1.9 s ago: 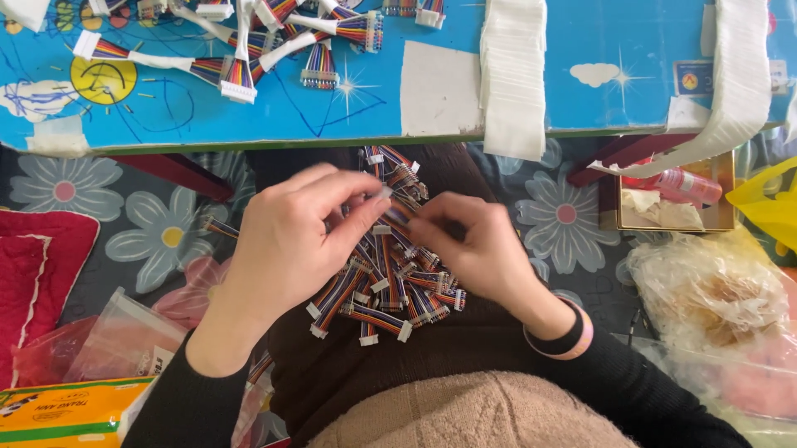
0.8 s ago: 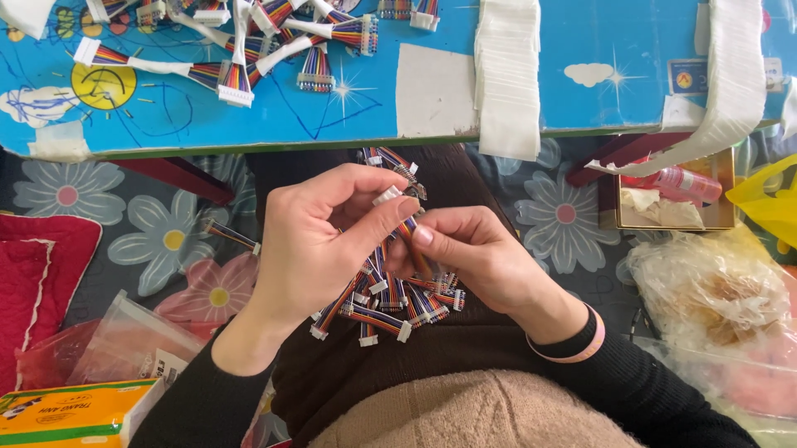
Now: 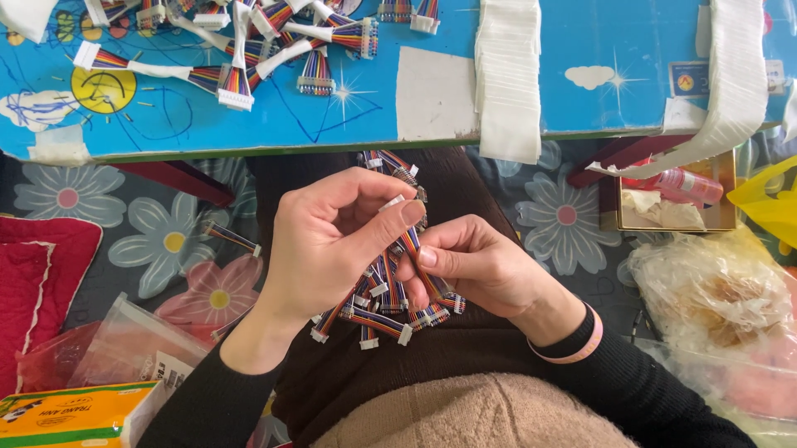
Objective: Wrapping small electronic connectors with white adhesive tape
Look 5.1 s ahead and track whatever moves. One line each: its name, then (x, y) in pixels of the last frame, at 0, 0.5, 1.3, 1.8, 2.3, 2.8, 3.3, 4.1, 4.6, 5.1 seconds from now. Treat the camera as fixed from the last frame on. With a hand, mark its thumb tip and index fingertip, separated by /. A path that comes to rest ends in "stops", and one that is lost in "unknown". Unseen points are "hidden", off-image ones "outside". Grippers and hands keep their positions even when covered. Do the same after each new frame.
multicolored wire cable with white connectors: (415, 245) (414, 245) (423, 236) (423, 233) (423, 229) stops
left hand: (418, 212)/(413, 202) (415, 211)/(412, 204) (420, 222)/(422, 189) stops
right hand: (419, 256)/(402, 281) (419, 252)/(405, 279) (429, 238)/(411, 256) (427, 233)/(412, 253) (426, 227)/(412, 247) stops

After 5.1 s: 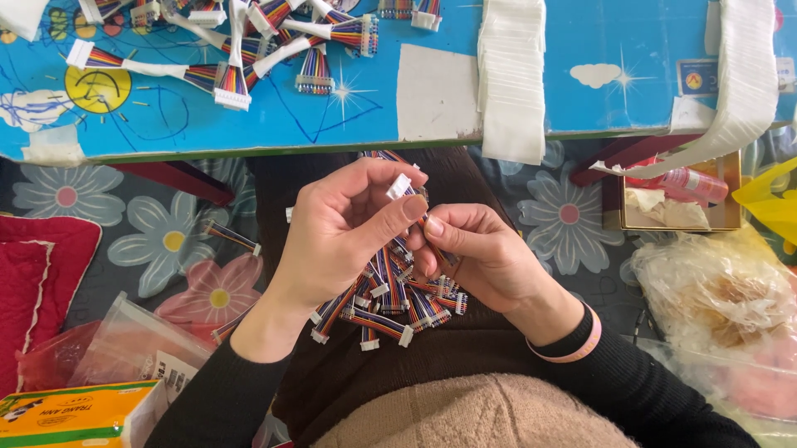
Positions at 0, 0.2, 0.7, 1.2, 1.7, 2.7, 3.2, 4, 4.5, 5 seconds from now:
multicolored wire cable with white connectors: (423, 227) (423, 226) (423, 226) (423, 224) (421, 222) (418, 223) (433, 224) (560, 165) (563, 150) (590, 127)
left hand: (423, 207)/(424, 188) (423, 205)/(424, 186) (421, 207)/(423, 186) (423, 205)/(424, 186) (417, 204)/(420, 183) (406, 218)/(419, 225) (431, 222)/(431, 222) (490, 97)/(490, 103) (473, 105)/(480, 103) (489, 127)/(498, 132)
right hand: (428, 227)/(413, 246) (428, 227)/(413, 246) (428, 225)/(412, 246) (429, 223)/(413, 244) (426, 223)/(413, 242) (420, 225)/(407, 248) (440, 233)/(424, 247) (561, 174)/(536, 173) (568, 159)/(549, 159) (595, 135)/(567, 137)

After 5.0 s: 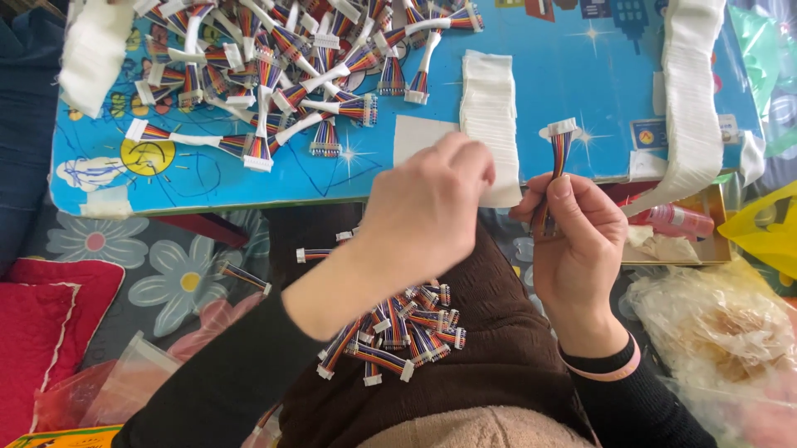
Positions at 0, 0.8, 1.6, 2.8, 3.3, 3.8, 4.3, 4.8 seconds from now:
multicolored wire cable with white connectors: (557, 175) (566, 169) (563, 167) (518, 208) (487, 211) (459, 225) (444, 248) (438, 263)
small piece of white tape: hidden hidden hidden (487, 268) (473, 250) (445, 226) (439, 238) (436, 262)
left hand: (469, 177)/(478, 181) (467, 154)/(463, 156) (473, 158)/(463, 155) (492, 249)/(463, 244) (463, 249)/(453, 250) (469, 226)/(446, 236) (428, 268)/(438, 269) (439, 293)/(436, 278)
right hand: (561, 182)/(538, 184) (570, 174)/(547, 175) (569, 170)/(545, 173) (522, 218)/(500, 236) (491, 217)/(469, 215) (476, 249)/(453, 219) (460, 263)/(467, 260) (449, 272)/(440, 262)

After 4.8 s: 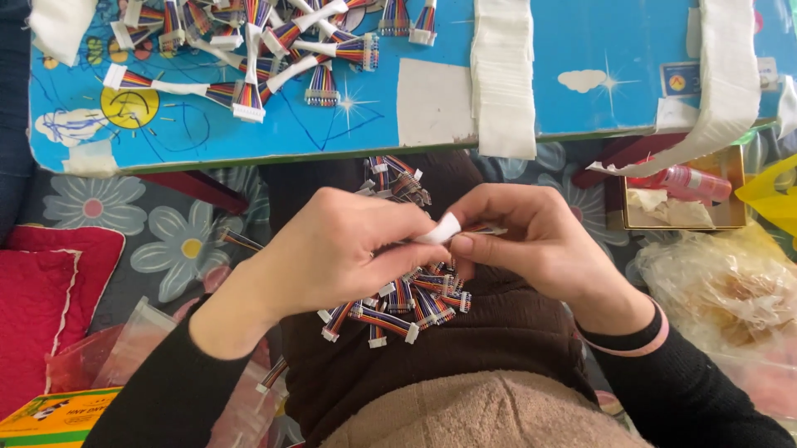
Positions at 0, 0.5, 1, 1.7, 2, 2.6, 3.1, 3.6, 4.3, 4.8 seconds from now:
multicolored wire cable with white connectors: (442, 231) (424, 240) (417, 243) hidden hidden hidden hidden hidden hidden hidden
small piece of white tape: (440, 230) (421, 240) (420, 244) hidden hidden hidden hidden hidden hidden hidden
multicolored wire cable with white connectors: hidden hidden hidden hidden hidden (418, 227) (450, 241) (611, 93) (602, 88) (598, 92)
left hand: (443, 263)/(439, 248) (425, 249)/(414, 237) (405, 224)/(384, 251) outside/(261, 41) (380, 251)/(389, 212) (427, 211)/(424, 219) (464, 253)/(472, 239) (477, 107)/(478, 110) (475, 109)/(476, 112) (481, 115)/(485, 97)
right hand: (453, 241)/(444, 231) (444, 238)/(433, 230) (435, 250)/(421, 230) (388, 247)/(396, 241) (394, 258)/(395, 249) (440, 221)/(422, 202) (460, 250)/(448, 261) (607, 109)/(582, 115) (601, 100)/(574, 106) (597, 101)/(572, 105)

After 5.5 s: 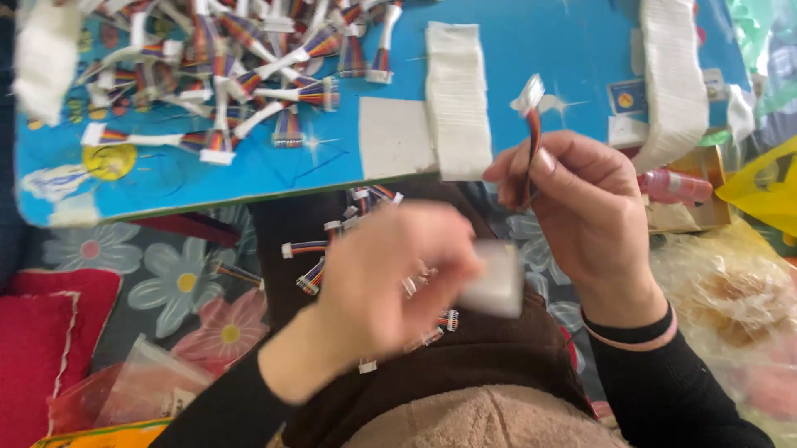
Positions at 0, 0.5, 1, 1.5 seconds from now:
multicolored wire cable with white connectors: (533, 143) (485, 181) (427, 205) (416, 234)
small piece of white tape: (491, 279) (419, 215) (422, 218) (416, 234)
left hand: (472, 264)/(462, 246) (407, 236)/(416, 241) (430, 216)/(410, 243) (385, 217)/(403, 238)
right hand: (532, 167)/(515, 175) (486, 196)/(465, 196) (438, 229)/(422, 219) (440, 247)/(444, 240)

